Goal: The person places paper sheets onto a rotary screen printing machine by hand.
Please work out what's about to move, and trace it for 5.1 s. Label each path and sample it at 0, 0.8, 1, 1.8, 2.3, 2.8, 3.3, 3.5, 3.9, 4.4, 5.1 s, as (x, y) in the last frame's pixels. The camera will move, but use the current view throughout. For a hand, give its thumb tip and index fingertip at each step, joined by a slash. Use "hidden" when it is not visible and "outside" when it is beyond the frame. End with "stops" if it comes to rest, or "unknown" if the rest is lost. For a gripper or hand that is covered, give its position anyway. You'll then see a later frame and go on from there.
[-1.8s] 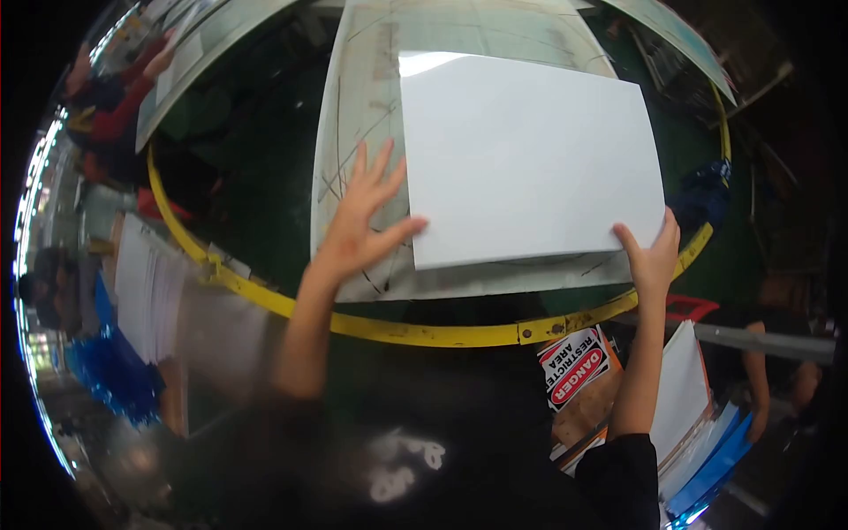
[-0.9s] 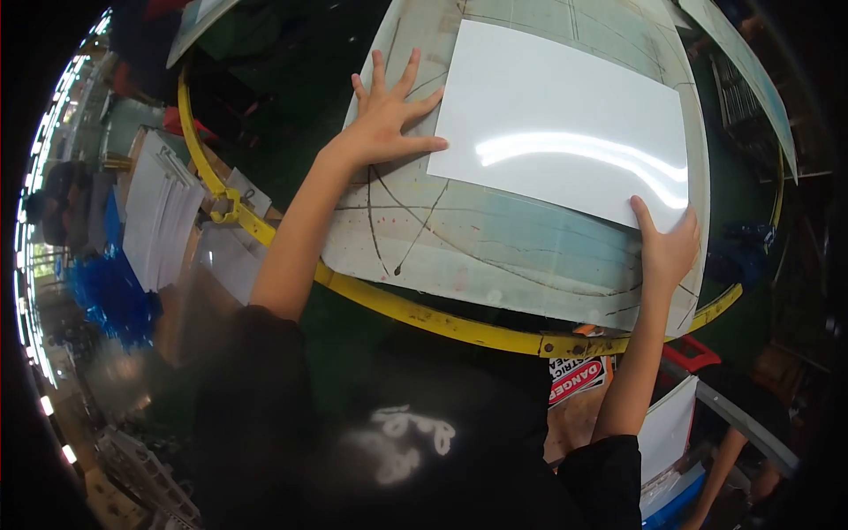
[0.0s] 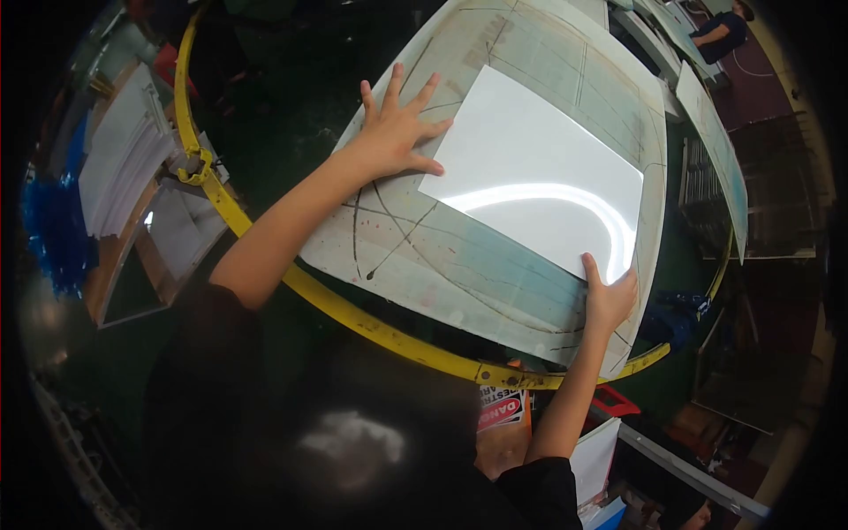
glossy white sheet: (541, 170) (552, 181) (574, 205) outside stops
glossy white sheet: hidden hidden hidden (584, 490) (584, 487) outside (622, 414) (627, 351) (592, 232) (554, 180) (544, 174)
left hand: (438, 178)/(446, 124) (434, 170)/(448, 126) (469, 223)/(504, 188) (478, 482)/(494, 493) (465, 480)/(478, 487) outside (495, 472)/(524, 441) (485, 410)/(515, 348) (467, 263)/(492, 192) (430, 186)/(442, 133) (427, 185)/(438, 131)
right hand: (589, 258)/(627, 270) (587, 259)/(615, 252) (597, 300)/(620, 277) (541, 475)/(565, 463) (553, 492)/(571, 482) outside (554, 486)/(619, 477) (611, 467)/(654, 444) (630, 328)/(660, 330) (601, 264)/(638, 278) (593, 255)/(633, 266)

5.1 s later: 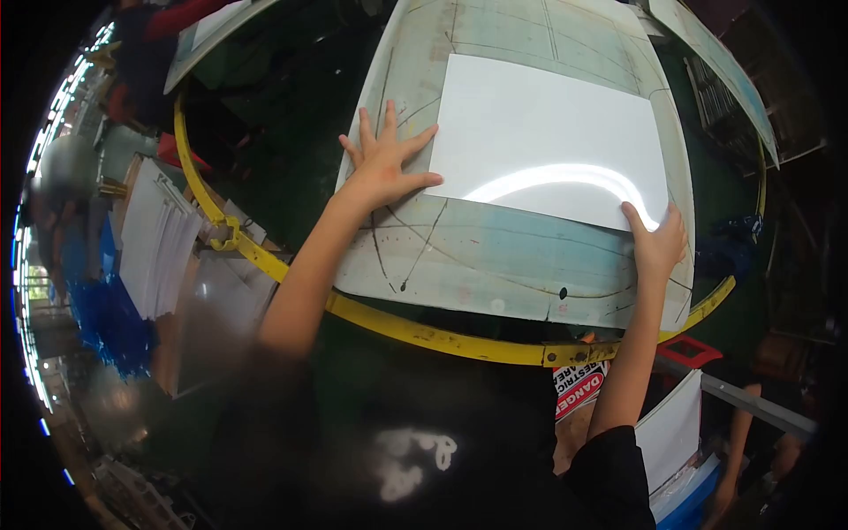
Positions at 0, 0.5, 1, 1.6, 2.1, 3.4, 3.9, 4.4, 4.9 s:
glossy white sheet: (550, 139) (550, 146) (216, 10) stops
glossy white sheet: hidden (671, 436) (671, 436) (666, 416) (664, 454) (646, 334) (653, 299) (646, 213) (611, 138)
left hand: (439, 187)/(433, 133) (435, 183)/(435, 132) (507, 317)/(546, 295) (555, 442)/(582, 444) outside (546, 433)/(551, 378) (585, 386)/(561, 321) (572, 292)/(556, 198) (519, 186)/(492, 98)
right hand: (626, 206)/(670, 205) (621, 207)/(641, 195) (638, 435)/(668, 396) (642, 465)/(665, 452) outside (687, 446)/(693, 432) (696, 406)/(712, 390) (698, 329)/(733, 306) (676, 233)/(720, 213)

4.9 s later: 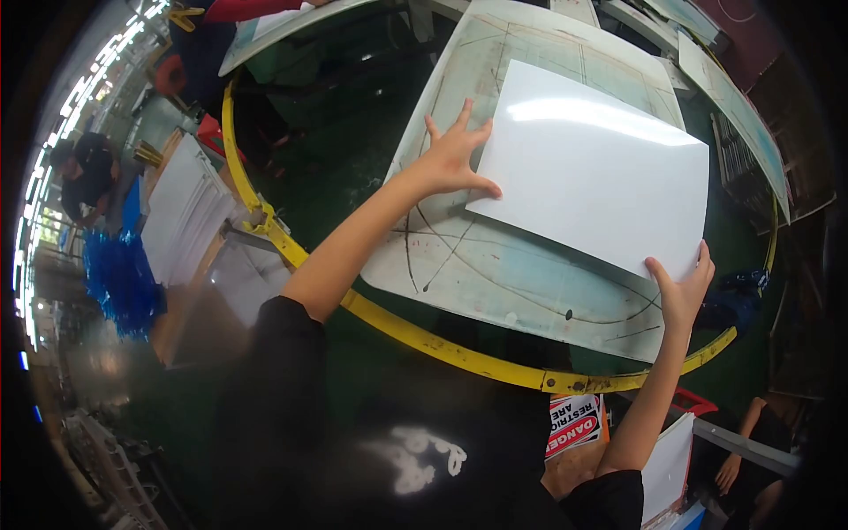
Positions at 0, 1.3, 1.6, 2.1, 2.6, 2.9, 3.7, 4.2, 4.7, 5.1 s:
glossy white sheet: (596, 170) (568, 175) (561, 174) outside stops
glossy white sheet: hidden hidden (652, 483) (652, 483) (652, 483) (643, 493) outside (664, 398) (604, 244) (549, 161)
left hand: (497, 202)/(486, 126) (478, 200)/(472, 141) (474, 196)/(467, 136) (529, 430)/(587, 390) (519, 495)/(559, 482) (516, 501)/(549, 497) outside (483, 488)/(536, 464) (470, 294)/(481, 236) (448, 195)/(448, 145)
right hand: (652, 260)/(702, 243) (624, 249)/(670, 228) (619, 253)/(634, 226) (591, 466)/(631, 444) (596, 491)/(622, 469) (606, 505)/(631, 488) outside (666, 479)/(710, 472) (654, 365)/(706, 345) (616, 254)/(668, 222)

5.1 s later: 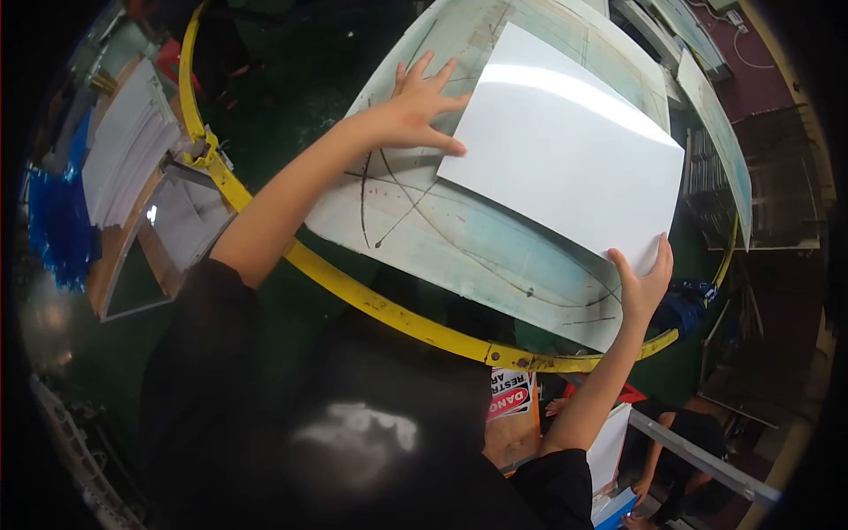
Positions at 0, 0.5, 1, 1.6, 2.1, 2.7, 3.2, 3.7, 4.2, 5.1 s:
glossy white sheet: (567, 146) (547, 146) (543, 147) (547, 145) (556, 161) (561, 161) (589, 196) stops
glossy white sheet: hidden hidden hidden hidden (588, 458) (588, 458) (588, 458) (588, 458) (609, 490) (632, 329)
left hand: (459, 156)/(467, 101) (449, 149)/(459, 99) (446, 148)/(455, 100) (445, 147)/(455, 109) (442, 146)/(456, 111) (443, 148)/(458, 111) (467, 166)/(495, 134) (490, 424)/(500, 434) (514, 489)/(537, 473) (535, 467)/(566, 430)
right hand: (613, 252)/(666, 234) (597, 240)/(659, 230) (591, 241)/(653, 226) (591, 237)/(637, 222) (592, 239)/(625, 224) (592, 244)/(615, 228) (616, 307)/(648, 287) (542, 465)/(573, 444) (574, 527)/(598, 519) (533, 452)/(576, 447)

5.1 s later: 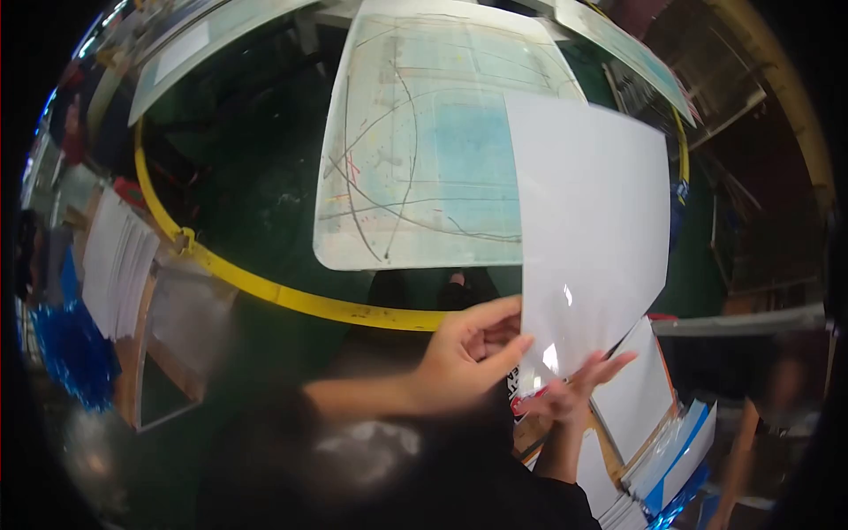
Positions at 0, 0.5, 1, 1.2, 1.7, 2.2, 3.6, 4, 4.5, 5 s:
glossy white sheet: (590, 232) (500, 117) (468, 126) (465, 128) (459, 127) (457, 128) (552, 182) stops
left hand: (531, 347)/(544, 307) (402, 155)/(404, 129) (387, 166)/(375, 121) (385, 170)/(372, 125) (383, 168)/(372, 125) (382, 167)/(374, 129) (534, 318)/(561, 296) (543, 348)/(565, 331) (543, 351)/(563, 340) (551, 369)/(570, 358)
right hand: (561, 380)/(596, 356) (594, 211)/(616, 195) (538, 186)/(583, 173) (537, 186)/(579, 170) (532, 188)/(574, 174) (528, 191)/(571, 177) (596, 402)/(623, 382) (595, 402)/(606, 377) (602, 405)/(610, 379) (636, 426)/(651, 409)

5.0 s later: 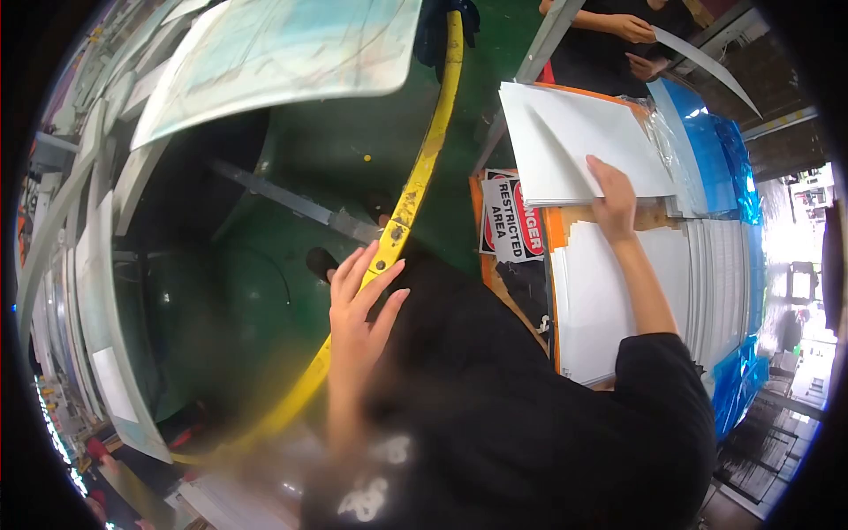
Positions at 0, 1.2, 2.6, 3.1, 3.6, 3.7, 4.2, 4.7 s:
glossy white sheet: (576, 143) (179, 233) (189, 232) (187, 231) (181, 232) stops
glossy white sheet: (607, 291) (607, 291) (607, 291) (607, 291) (607, 291) (607, 291) (607, 291) (610, 318)
left hand: (399, 294)/(398, 266) (156, 326)/(137, 321) (184, 290)/(160, 293) (183, 291)/(164, 294) (184, 291)/(154, 295) (180, 291)/(138, 290) (271, 369)/(259, 359) (264, 394)/(255, 386)
right hand: (603, 189)/(592, 161) (260, 144)/(279, 104) (232, 175)/(242, 125) (239, 174)/(248, 122) (240, 175)/(227, 156) (244, 182)/(230, 166) (571, 291)/(570, 223) (618, 223)/(630, 191)

